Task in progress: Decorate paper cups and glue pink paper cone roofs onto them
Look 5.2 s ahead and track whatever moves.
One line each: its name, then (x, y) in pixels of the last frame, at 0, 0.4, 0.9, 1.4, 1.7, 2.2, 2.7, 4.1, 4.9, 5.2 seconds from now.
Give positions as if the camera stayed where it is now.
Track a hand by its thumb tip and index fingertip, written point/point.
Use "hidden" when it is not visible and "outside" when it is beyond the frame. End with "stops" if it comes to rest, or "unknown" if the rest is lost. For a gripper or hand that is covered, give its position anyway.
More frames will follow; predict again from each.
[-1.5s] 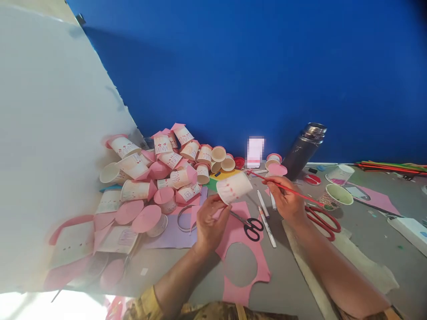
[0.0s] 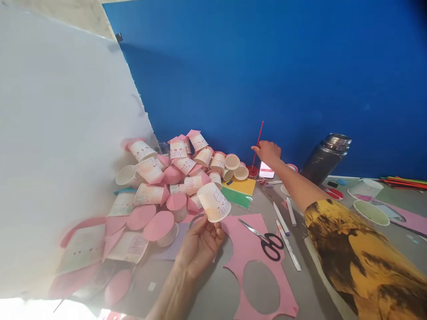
small decorated white paper cup: (213, 202) (228, 210) (231, 208) (236, 204) (225, 198) (221, 181) (224, 186) (229, 190) stops
long red paintbrush: (258, 145) (261, 145) (261, 145) (261, 145) (258, 143) (257, 145) (299, 169) (299, 180) stops
left hand: (209, 218)/(210, 213) (218, 222)/(219, 220) (220, 217)/(221, 216) (222, 215)/(226, 213) (217, 211)/(218, 207) (212, 193)/(213, 190) (217, 198)/(218, 196) (222, 202)/(225, 201) stops
right hand: (253, 147)/(259, 149) (262, 153)/(265, 155) (235, 190)/(224, 186) (235, 187)/(241, 199) (251, 150)/(251, 159) (251, 151)/(254, 149) (282, 172)/(276, 174) (271, 182)/(269, 186) stops

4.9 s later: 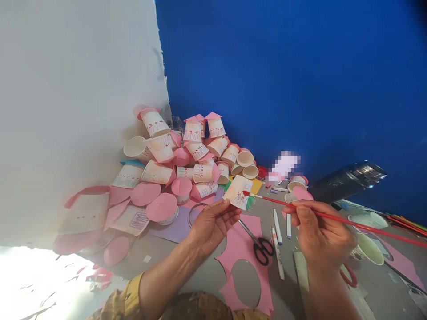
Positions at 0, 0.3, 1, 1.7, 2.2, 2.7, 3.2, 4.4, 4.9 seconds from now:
small decorated white paper cup: (238, 192) (239, 193) (234, 191) (228, 190) (234, 192) (236, 195) (231, 191) (239, 206) (237, 201)
long red paintbrush: (334, 218) (333, 219) (307, 152) (279, 144) stops
black-handled scissors: (257, 242) (257, 242) (257, 242) (257, 242) (257, 242) (257, 242) (257, 239) (267, 233) (264, 233)
left hand: (229, 201)/(231, 201) (229, 201)/(232, 202) (222, 199)/(224, 199) (218, 198)/(221, 197) (225, 202)/(228, 202) (231, 203)/(234, 206) (229, 203)/(234, 197) (243, 212)/(241, 214) (240, 203)/(238, 205)
right hand: (297, 205)/(292, 206) (296, 204)/(291, 206) (286, 151)/(281, 159) unknown

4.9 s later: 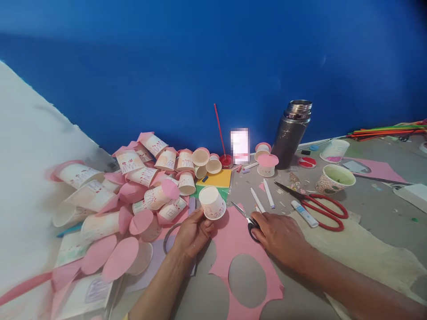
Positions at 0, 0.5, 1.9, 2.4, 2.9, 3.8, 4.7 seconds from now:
small decorated white paper cup: (213, 204) (208, 188) (211, 182) stops
black-handled scissors: (248, 220) (245, 224) (254, 215) (264, 201) (288, 194) (287, 198) (287, 198)
white marker pen: (275, 231) (275, 231) (275, 231) (275, 231) (275, 231) (280, 223) (269, 224)
left hand: (208, 206)/(207, 208) (206, 193)/(204, 193) (219, 195)/(217, 184) (234, 253)/(241, 235) (233, 251)/(239, 237) (234, 255)/(239, 239) (247, 259)/(244, 234)
right hand: (256, 228)/(255, 225) (252, 230)/(251, 227) (261, 221)/(260, 220) (269, 207)/(269, 203) (293, 199)/(296, 201) (275, 215)/(269, 205) (254, 223)/(251, 223)

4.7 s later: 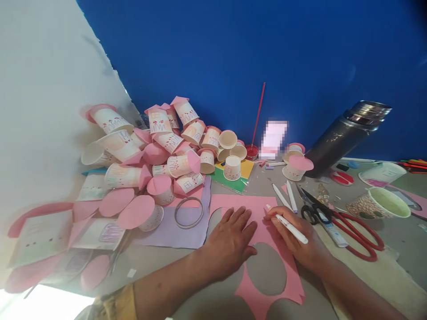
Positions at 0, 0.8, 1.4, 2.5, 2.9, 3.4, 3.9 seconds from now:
white marker pen: (288, 226) (285, 231) (281, 236) (292, 231) (301, 222) (299, 225) (296, 228)
metal ring: (189, 212) (189, 212) (189, 212) (254, 219) (264, 223) stops
left hand: (256, 251)/(257, 227) (248, 244)/(259, 223) (162, 199)/(169, 196) (241, 235)/(248, 238) (249, 233)/(258, 238) (254, 237)/(256, 221) (256, 245)/(258, 225)
right hand: (274, 220)/(269, 218) (268, 230)/(264, 229) (272, 233)/(263, 228) (279, 231)/(271, 226) (287, 222)/(280, 218) (291, 227)/(281, 222) (292, 230)/(282, 227)

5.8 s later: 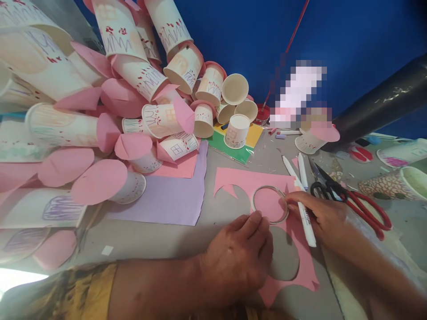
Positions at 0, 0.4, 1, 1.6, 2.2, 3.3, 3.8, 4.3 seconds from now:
white marker pen: hidden (317, 203) (263, 167) (253, 173) (303, 172) (314, 241) (293, 249) (356, 219)
metal ring: (270, 204) (271, 204) (269, 202) (270, 203) (270, 204) (278, 210) (278, 211) (275, 208)
left hand: (266, 249)/(268, 237) (265, 245)/(270, 237) (272, 258)/(268, 233) (277, 270)/(266, 239) (277, 270)/(269, 236) (249, 234)/(288, 208) (248, 231)/(287, 196) (255, 235)/(277, 218)

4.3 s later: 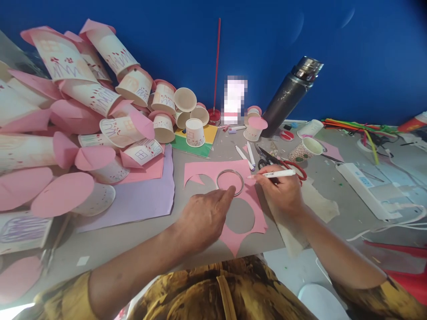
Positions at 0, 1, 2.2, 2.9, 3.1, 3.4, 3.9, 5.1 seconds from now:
white marker pen: (275, 174) (245, 184) (245, 185) (234, 215) (229, 214) (227, 212) (239, 216) (263, 201)
metal ring: (230, 183) (230, 183) (231, 186) (231, 187) (230, 186) (231, 186) (232, 186) (193, 207)
left hand: (219, 207)/(233, 190) (220, 186)/(220, 179) (227, 195)/(242, 156) (225, 193)/(247, 155) (225, 193)/(247, 156) (225, 191)/(248, 157) (226, 192)/(246, 157) (178, 216)/(196, 184)
right hand: (255, 174)/(257, 177) (233, 194)/(233, 176) (234, 190)/(236, 177) (224, 212)/(220, 210) (223, 210)/(215, 208) (221, 208)/(216, 209) (230, 210)/(227, 212) (263, 202)/(252, 199)

